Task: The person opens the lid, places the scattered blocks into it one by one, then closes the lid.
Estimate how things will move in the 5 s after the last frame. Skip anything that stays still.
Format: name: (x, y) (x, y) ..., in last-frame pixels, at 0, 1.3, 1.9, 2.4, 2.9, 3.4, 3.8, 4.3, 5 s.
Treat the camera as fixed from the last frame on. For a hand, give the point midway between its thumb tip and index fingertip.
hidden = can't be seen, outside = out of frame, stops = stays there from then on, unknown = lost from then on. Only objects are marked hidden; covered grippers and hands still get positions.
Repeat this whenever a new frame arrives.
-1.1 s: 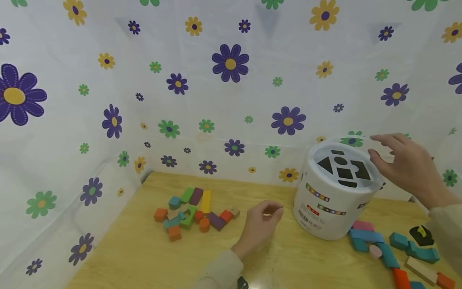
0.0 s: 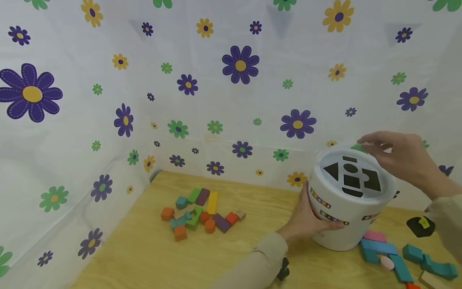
white toy bucket: (348, 206) (294, 230) (294, 230) (289, 228) (303, 229) (310, 229) stops
white shape-sorter lid: (354, 175) (300, 199) (299, 201) (293, 200) (309, 200) (316, 200) stops
left hand: (311, 194) (259, 214) (258, 215) (253, 216) (267, 216) (263, 201) (263, 191) stops
right hand: (346, 146) (297, 163) (292, 166) (289, 165) (304, 165) (327, 166) (350, 201) (342, 206) (341, 201)

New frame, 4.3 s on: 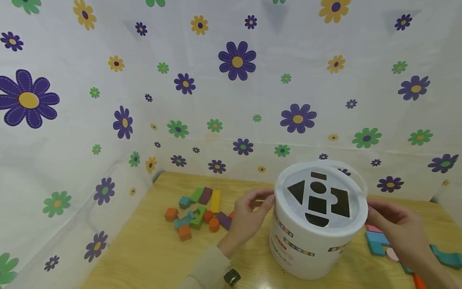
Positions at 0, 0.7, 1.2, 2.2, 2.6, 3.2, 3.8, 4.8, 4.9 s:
left hand: (265, 191) (264, 190) (264, 189) (270, 199) (278, 208) stops
right hand: (345, 200) (344, 196) (344, 196) (348, 180) (334, 177) (342, 171) (348, 179) unknown

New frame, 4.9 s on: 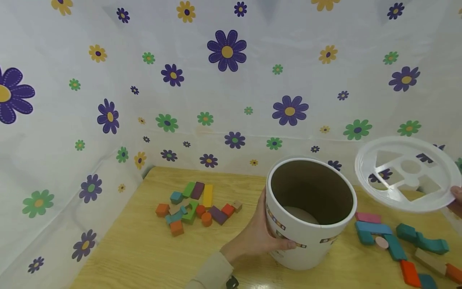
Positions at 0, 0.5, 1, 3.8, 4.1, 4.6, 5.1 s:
white shape-sorter lid: hidden hidden (419, 202) (413, 213) stops
short teal block: (406, 232) (406, 232) (406, 232) hidden hidden (387, 208) (371, 174)

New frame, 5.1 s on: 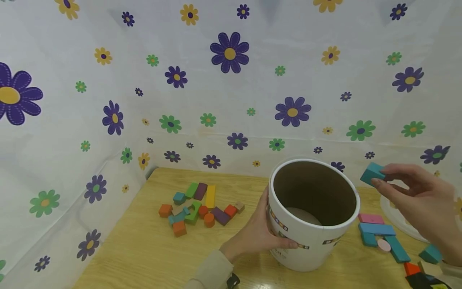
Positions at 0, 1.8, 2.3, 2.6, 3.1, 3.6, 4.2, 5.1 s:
teal arch block: (431, 254) (431, 254) (424, 253) (419, 252) (407, 248) (410, 248) (407, 219) (364, 183)
right hand: (362, 175) (380, 205) unknown

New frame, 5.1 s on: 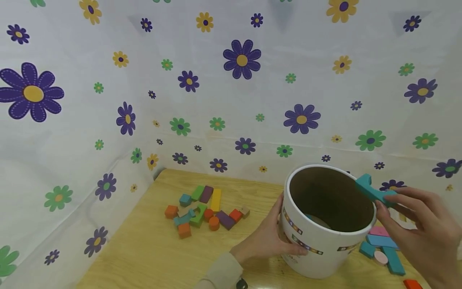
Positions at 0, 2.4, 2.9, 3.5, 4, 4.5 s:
blue wedge block: hidden hidden hidden (424, 242) (382, 197) (360, 189)

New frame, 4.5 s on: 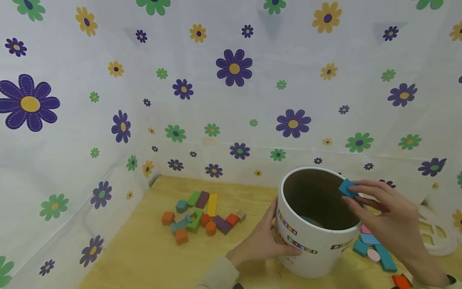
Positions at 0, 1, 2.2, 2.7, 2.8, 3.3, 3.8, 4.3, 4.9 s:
small orange-red block: hidden hidden hidden hidden hidden (424, 233) (387, 203) (359, 197) (349, 193)
right hand: (334, 195) (353, 193) unknown

